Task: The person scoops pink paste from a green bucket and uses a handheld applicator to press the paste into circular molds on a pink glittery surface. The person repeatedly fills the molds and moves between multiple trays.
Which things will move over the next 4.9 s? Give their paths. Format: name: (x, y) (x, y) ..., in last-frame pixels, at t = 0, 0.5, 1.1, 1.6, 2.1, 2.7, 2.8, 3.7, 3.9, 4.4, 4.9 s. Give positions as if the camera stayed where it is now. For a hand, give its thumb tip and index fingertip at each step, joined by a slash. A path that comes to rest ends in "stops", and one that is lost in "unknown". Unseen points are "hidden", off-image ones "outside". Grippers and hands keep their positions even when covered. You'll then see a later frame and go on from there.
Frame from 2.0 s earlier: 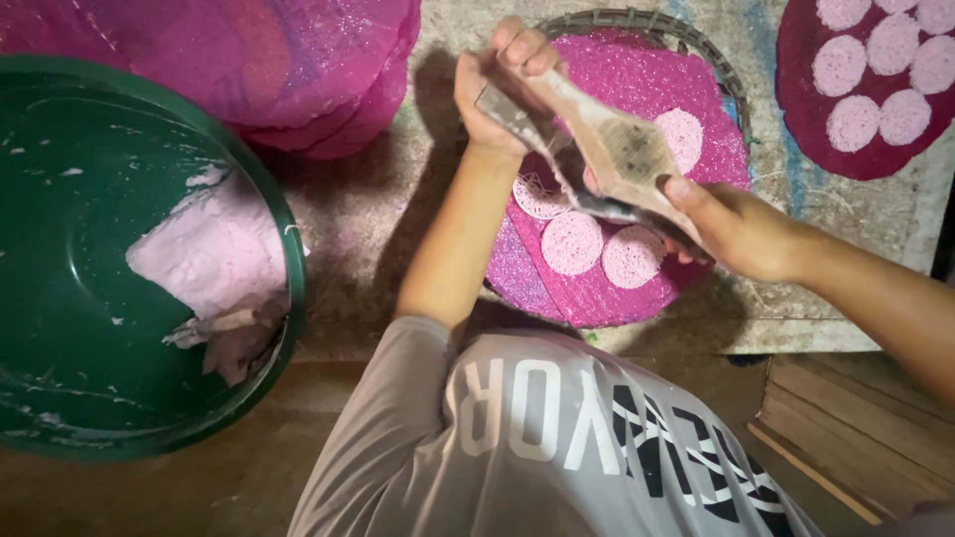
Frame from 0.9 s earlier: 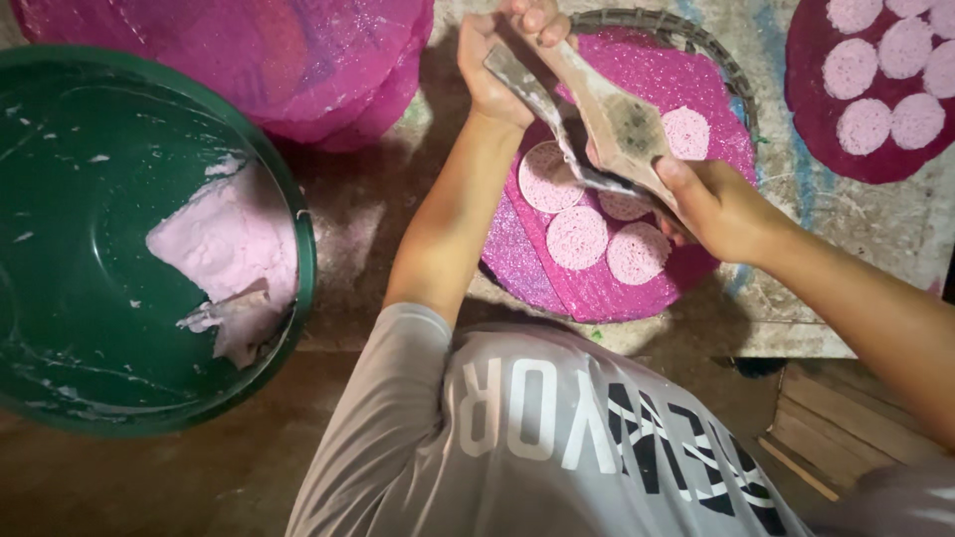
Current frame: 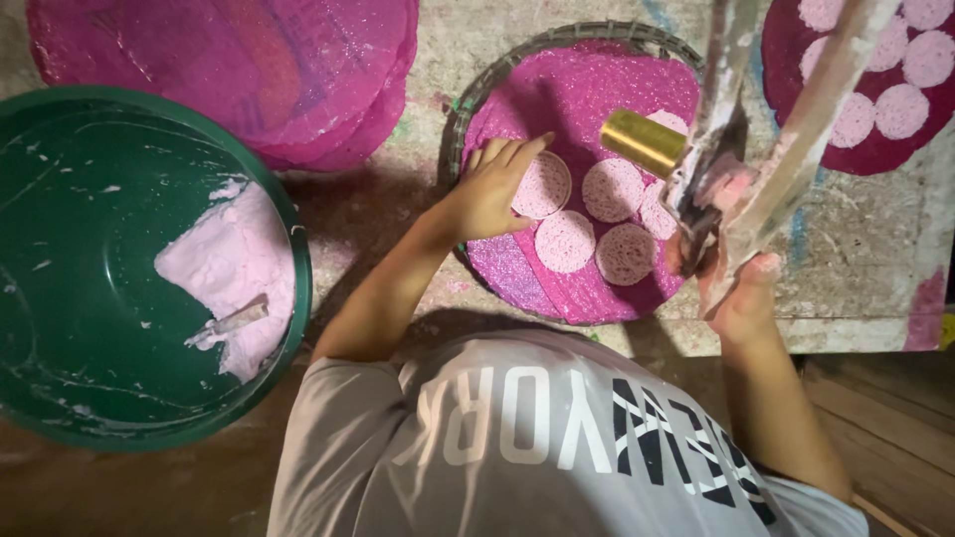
wooden dough press with brass barrel: (727, 182) (767, 198) (640, 127) (591, 109) (588, 86) (601, 84) (611, 87) (759, 81) (828, 132) (918, 252) (776, 252)
white ring mold: (539, 183) (573, 126) (568, 138) (568, 138) (568, 138) (568, 138) (568, 138) (568, 138) (568, 138) (581, 128) (394, 191)
left hand: (531, 230)/(545, 135) (571, 161)/(587, 65) outside (468, 14)/(495, 38) outside/(493, 9) outside/(510, 5) outside/(513, 6) (542, 142)/(563, 97) (550, 155)/(573, 117) (572, 169)/(591, 70) (412, 228)/(362, 134)
right hand: (780, 267)/(713, 189) (813, 283)/(741, 207) (692, 155)/(672, 214) (643, 120)/(655, 180) (632, 105)/(642, 136) (652, 99)/(661, 140) (652, 99)/(662, 139) (778, 130)/(728, 153) (826, 201)/(761, 196) (891, 303)/(841, 260) (758, 288)/(784, 309)

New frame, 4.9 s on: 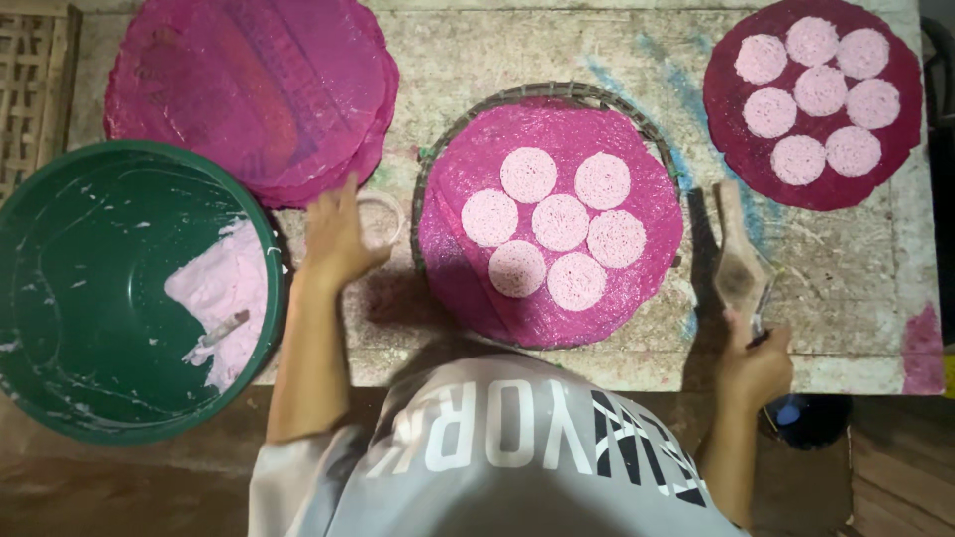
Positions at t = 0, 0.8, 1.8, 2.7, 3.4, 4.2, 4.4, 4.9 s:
wooden dough press with brass barrel: (739, 276) (742, 267) (742, 267) (757, 226) (306, 516) (63, 370) (75, 384) (62, 395)
white ring mold: (376, 221) (381, 242) stops
paste spatula: (221, 331) (221, 331) (221, 331) (221, 331) (221, 331) (221, 331) (201, 340) (202, 337)
round pink mesh sheet: (557, 222) (558, 212) (911, 180) (838, 190) stops
left hand: (392, 254)/(350, 174) (449, 185)/(433, 167) (792, 117)/(778, 109) (400, 239)/(402, 215) (265, 486)/(290, 447) (113, 386)/(109, 375) (99, 388)/(81, 383) (57, 384)/(16, 390)
right hand: (730, 314)/(761, 336) (666, 206)/(684, 203) outside (725, 292)/(754, 283) (277, 524)/(308, 453) (149, 318)/(84, 304) (217, 325)/(192, 324) (192, 298)/(196, 293)

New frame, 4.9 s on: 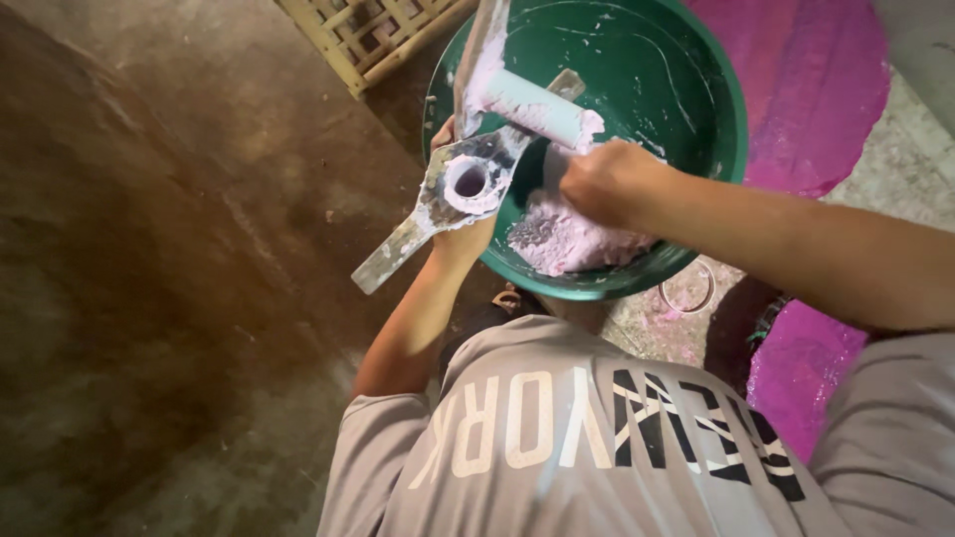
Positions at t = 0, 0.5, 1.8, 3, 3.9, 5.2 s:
wooden dough press with brass barrel: (475, 157) (489, 140) (499, 103) (602, 134) (621, 165) (603, 140)
paste spatula: (582, 232) (624, 248) (625, 260) (632, 232) (711, 206) (637, 220)
left hand: (508, 159)/(486, 129) (520, 146)/(490, 102) (533, 122)/(501, 68) (622, 174)/(618, 99) (635, 183)/(648, 110) (619, 170)/(618, 103)
right hand: (586, 190)/(580, 186) (680, 262)/(653, 242) (687, 276)/(668, 262) (697, 289)/(692, 253) (797, 232)/(770, 217) (691, 276)/(689, 223)

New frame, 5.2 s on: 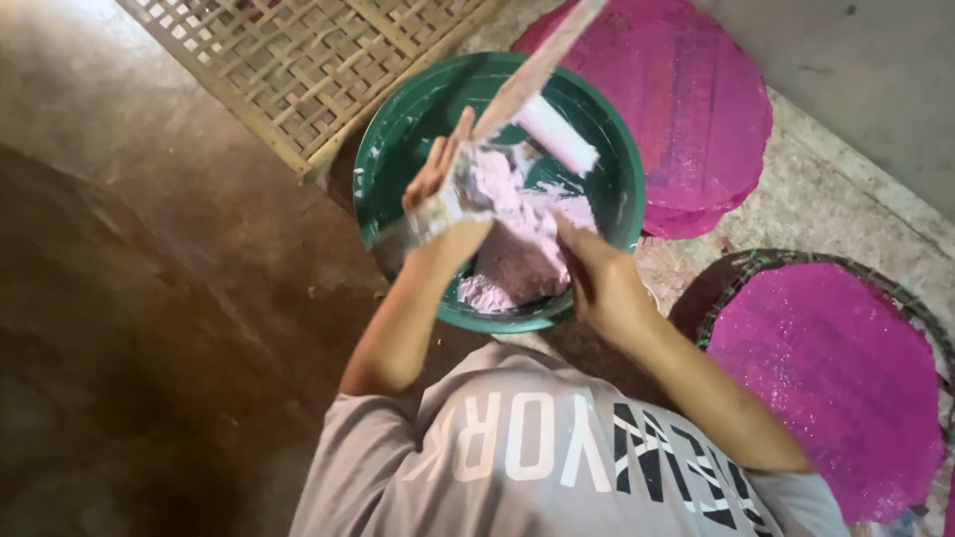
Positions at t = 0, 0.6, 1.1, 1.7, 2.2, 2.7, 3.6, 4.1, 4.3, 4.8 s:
wooden dough press with brass barrel: (485, 157) (440, 104) (695, 287) (802, 430) (924, 452) outside (811, 388) (812, 387) (806, 377) (812, 387)
white ring mold: (628, 292) (628, 292) (628, 292) (628, 292) (588, 290) (724, 371) (736, 381) stops
paste spatula: (530, 221) (517, 251) (514, 259) stops
left hand: (496, 177)/(474, 121) (468, 135)/(440, 96) (623, 334)/(643, 300) (743, 443)/(764, 413) (579, 278)/(569, 252) (710, 351)/(702, 335) (749, 258)/(772, 274) (753, 265)/(769, 281) (765, 253)/(776, 270) (763, 264)/(781, 278)
right hand: (573, 258)/(552, 209) (566, 279)/(550, 245) (857, 279)/(887, 179) (858, 486)/(938, 410) (841, 527)/(838, 458) outside/(880, 488) (854, 441)/(794, 482) (849, 431)/(816, 470) (840, 420)/(802, 444) (843, 425)/(810, 469)

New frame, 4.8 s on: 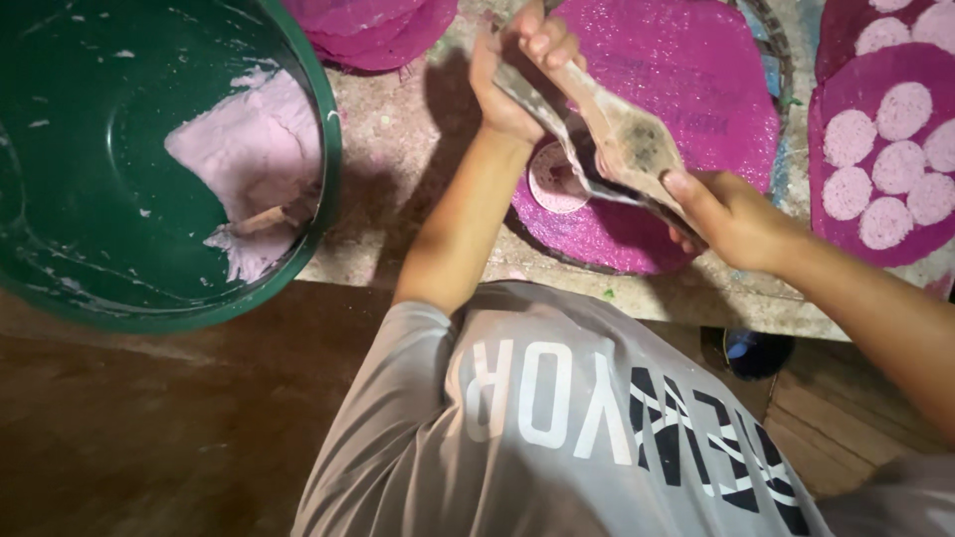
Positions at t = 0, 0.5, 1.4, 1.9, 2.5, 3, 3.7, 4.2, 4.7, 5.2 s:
wooden dough press with brass barrel: (621, 152) (610, 147) (803, 191) (657, 121) (599, 104) (593, 77) (608, 63) (627, 56) (758, 81) (862, 182)
white ring mold: (561, 179) (561, 179) (570, 113) (564, 126) (564, 126) (564, 126) (564, 126) (564, 126) (564, 126) (554, 116)
left hand: (495, 30)/(521, 37) (513, 10)/(549, 12) (567, 162)/(573, 47) outside outside/(487, 23) outside outside (520, 29)/(530, 49) (523, 156)/(544, 115) (567, 151)/(527, 53)
right hand: (666, 175)/(665, 226) (658, 183)/(637, 204) (847, 263)/(748, 229) (716, 137)/(674, 190) (657, 109)/(665, 167) (645, 94)/(649, 140) (660, 71)/(669, 127) (688, 82)/(670, 134) (781, 143)/(717, 154) (846, 250)/(781, 217)

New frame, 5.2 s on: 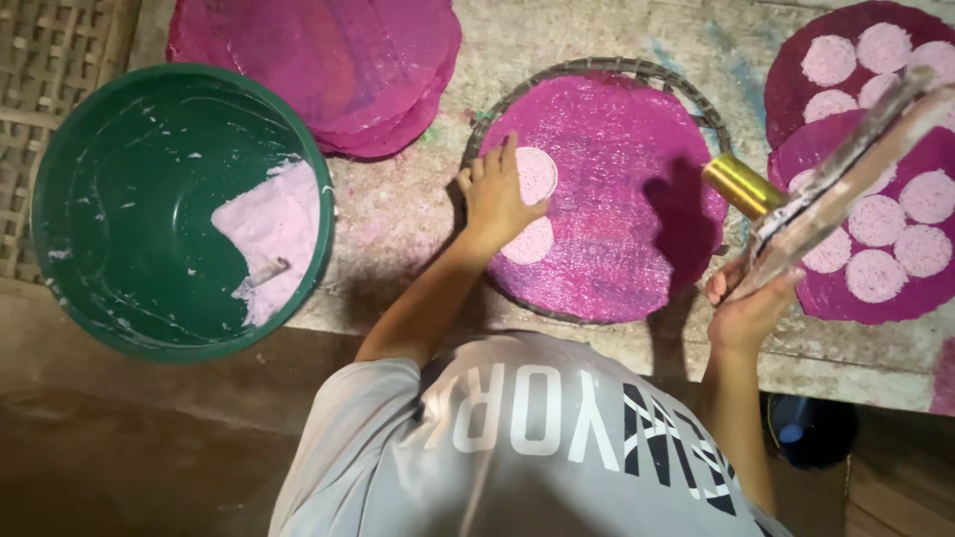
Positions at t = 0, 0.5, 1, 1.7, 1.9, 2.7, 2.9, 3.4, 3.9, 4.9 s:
wooden dough press with brass barrel: (806, 216) (737, 188) (513, 459) (199, 306) (97, 295) (69, 296) (70, 296) (141, 266) (154, 265) (125, 245)
white ring mold: (528, 175) (528, 80) stops
paste spatula: (266, 274) (266, 274) (266, 274) (266, 274) (266, 274) (260, 226) (267, 274) (134, 260) (98, 295) (68, 273)
left hand: (547, 206)/(507, 130) (617, 179)/(607, 77) (497, 419)/(516, 374) (198, 383)/(219, 352) (153, 308)/(142, 292) (122, 282)/(43, 263) (120, 275)/(36, 255) (176, 284)/(89, 233) (186, 267)/(132, 223) (170, 251)/(126, 219)
right hand: (803, 277)/(745, 254) (732, 289)/(704, 261) (572, 457)/(567, 376) (217, 176)/(187, 192) (212, 231)/(161, 201) (314, 205)/(283, 212) (333, 244)/(297, 250) (213, 212)/(225, 204) (218, 264)/(207, 247) (195, 250)/(181, 235)

